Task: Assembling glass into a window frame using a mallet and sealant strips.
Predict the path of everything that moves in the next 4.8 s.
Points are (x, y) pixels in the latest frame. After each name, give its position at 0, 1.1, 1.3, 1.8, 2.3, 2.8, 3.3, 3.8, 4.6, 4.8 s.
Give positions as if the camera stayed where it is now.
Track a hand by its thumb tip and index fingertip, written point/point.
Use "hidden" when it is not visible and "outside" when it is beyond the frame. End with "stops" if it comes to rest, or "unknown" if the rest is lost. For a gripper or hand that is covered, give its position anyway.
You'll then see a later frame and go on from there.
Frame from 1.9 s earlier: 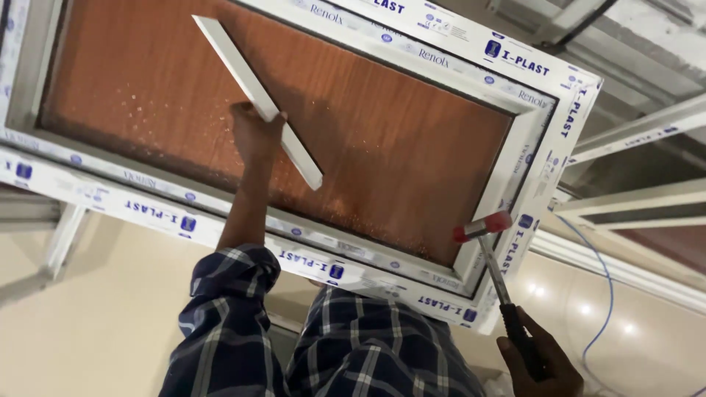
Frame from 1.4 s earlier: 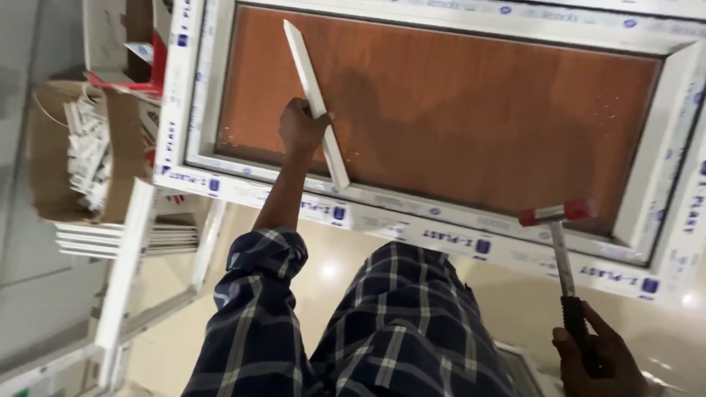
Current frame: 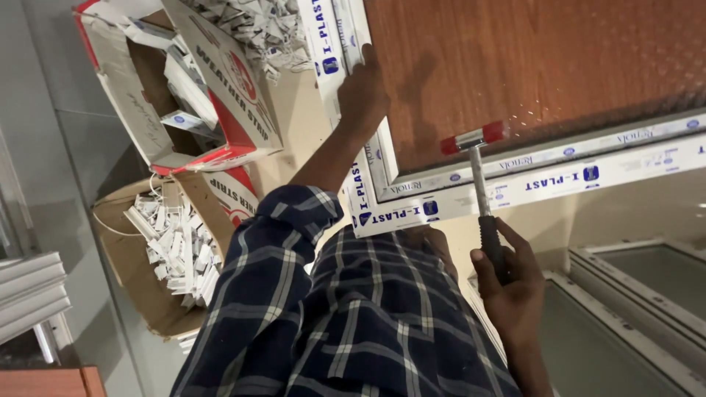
red-tipped mallet: (484, 207) (446, 202) (458, 203) (430, 207) (454, 182) (461, 162) (436, 122) (437, 82) (483, 124) (489, 131)
short white glazing bead: (370, 77) (393, 83) (396, 84) (391, 86) (387, 82) (387, 94) stops
left hand: (375, 85)/(363, 49) (398, 105)/(390, 96) (399, 104)/(390, 98) (393, 104)/(386, 97) (390, 99)/(385, 97) (367, 67)/(333, 44) (370, 67)/(327, 36) (359, 67)/(317, 36) (394, 85)/(315, 28) (389, 73)/(303, 18)
right hand: (474, 253)/(497, 222) (443, 240)/(454, 217) (450, 239)/(466, 219) (424, 243)/(436, 222) (443, 219)/(456, 197) (449, 190)/(464, 173) (433, 154)/(441, 133) (426, 112)/(439, 91) (462, 163)/(485, 141) (468, 168)/(493, 143)

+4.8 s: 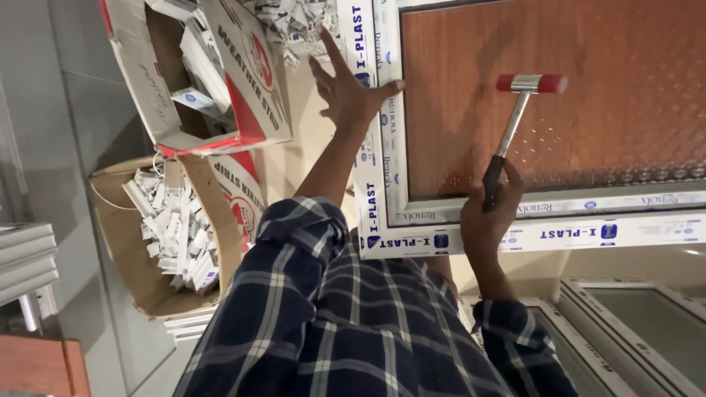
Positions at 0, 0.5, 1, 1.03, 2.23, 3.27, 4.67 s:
red-tipped mallet: (502, 148) (498, 157) (489, 159) (490, 158) (454, 145) (454, 199) (454, 199)
long white glazing bead: hidden hidden hidden hidden hidden outside (419, 275)
left hand: (402, 86)/(320, 29) (402, 39)/outside (372, 1)/outside (363, 1)/outside (365, 332)/(354, 285) (343, 348)/(332, 337) (301, 295)/(257, 325)
right hand: (479, 183)/(505, 159) (478, 191)/(483, 191) (470, 189)/(498, 172) (469, 188)/(497, 170) (472, 178)/(482, 153) outside (581, 298)/(551, 264)

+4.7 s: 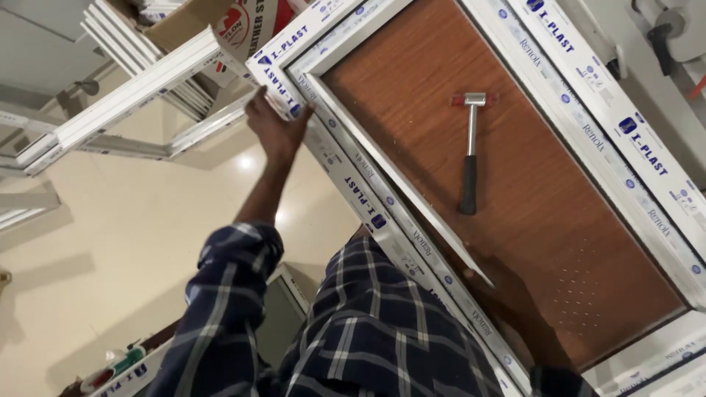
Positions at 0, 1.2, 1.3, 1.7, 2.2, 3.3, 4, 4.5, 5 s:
red-tipped mallet: (471, 154) (471, 154) (471, 154) (471, 154) (471, 154) (471, 154) (463, 152) (400, 120) (394, 116)
long white glazing bead: (399, 182) (415, 233) (409, 242) (412, 236) (479, 250) (430, 218) (416, 224) (402, 212) (409, 219)
left hand: (312, 110)/(263, 89) (450, 149)/(421, 108) (460, 156)/(433, 118) (458, 157)/(435, 133) (354, 78)/(333, 72) (363, 127)/(316, 99) (359, 134)/(316, 100) stops
right hand: (467, 294)/(469, 265) (518, 333)/(533, 305) (513, 330)/(527, 314) (509, 327)/(524, 313) (580, 372)/(585, 343) (529, 338)/(541, 326) (446, 176)/(460, 152) (389, 155)/(399, 125) (391, 146)/(399, 112)

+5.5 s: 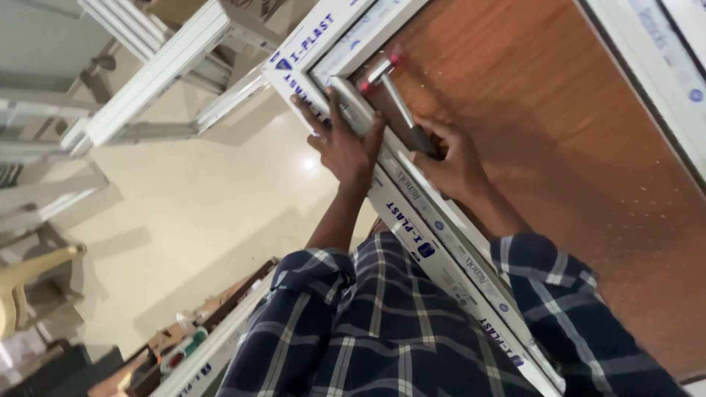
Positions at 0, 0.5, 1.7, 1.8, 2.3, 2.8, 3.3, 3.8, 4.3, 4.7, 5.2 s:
red-tipped mallet: (409, 119) outside outside outside outside outside outside outside (678, 326) outside outside
long white glazing bead: (447, 210) (490, 212) (543, 253) (542, 252) (544, 251) (555, 256) (552, 256) (527, 226) (488, 250) (492, 232) (523, 246)
left hand: (384, 122)/(331, 91) (425, 110)/(388, 66) (598, 304)/(612, 295) (599, 304)/(614, 295) (597, 302)/(613, 296) (607, 312)/(624, 303) (607, 312)/(620, 302) (574, 295)/(594, 284) (467, 256)/(476, 238) (479, 247)/(475, 241) (487, 228)/(477, 223)
right hand: (416, 157)/(420, 120) (634, 356)/(638, 323) outside outside outside outside outside outside (648, 322)/(657, 314) outside outside

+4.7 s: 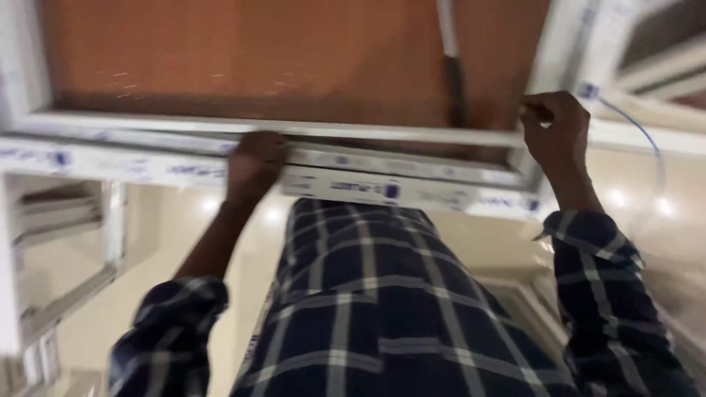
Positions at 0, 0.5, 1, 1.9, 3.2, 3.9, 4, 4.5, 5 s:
red-tipped mallet: (450, 50) (450, 50) (450, 50) (450, 50) (450, 50) (451, 96) (475, 84) (543, 182) (556, 173)
long white glazing bead: (281, 128) (306, 118) (284, 118) (286, 119) (301, 118) (314, 123) (310, 123) (308, 117) (312, 116)
left hand: (289, 147)/(283, 146) (282, 129)/(271, 132) (269, 122)/(259, 129) (267, 127)/(260, 133) (271, 118)/(257, 130) (371, 213)/(362, 134) (369, 211)/(364, 132) (384, 203)/(369, 127) (378, 203)/(369, 127)
right hand: (524, 110)/(526, 106) (544, 138)/(552, 133) (527, 163)/(533, 161) (528, 174)/(528, 167) (521, 172)/(536, 167) (446, 90)/(446, 78) (472, 97)/(470, 75) (557, 212)/(561, 181) (572, 202)/(575, 171)

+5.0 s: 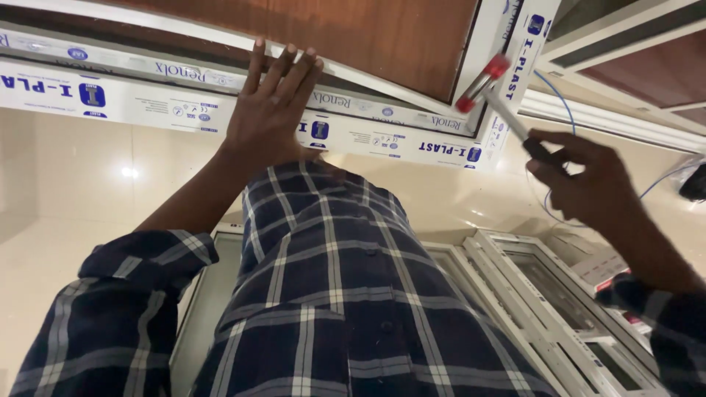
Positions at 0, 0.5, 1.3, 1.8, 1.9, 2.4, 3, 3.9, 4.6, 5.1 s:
red-tipped mallet: (525, 137) (521, 133) (490, 125) (490, 93) (482, 93) (482, 132) (476, 101) (469, 113) (466, 103) (465, 108)
long white glazing bead: (237, 40) (224, 51) (214, 69) (205, 76) (209, 79) (206, 80) (210, 83) (205, 71) (220, 65) (229, 64)
left hand: (325, 162)/(315, 64) (261, 152)/(233, 45) (248, 148)/(232, 67) (251, 152)/(230, 75) (254, 150)/(230, 75) (250, 161)/(231, 78) (257, 161)/(235, 83) (263, 157)/(240, 69) (260, 151)/(251, 84) (269, 137)/(256, 84)
right hand: (533, 168)/(538, 135) (532, 160)/(535, 126) (504, 150)/(502, 121) (511, 127)/(513, 93) (496, 141)/(495, 116) (503, 154)/(506, 125) (505, 142)/(502, 103) (488, 155)/(493, 118) (477, 157)/(482, 128) (474, 158)/(482, 129)

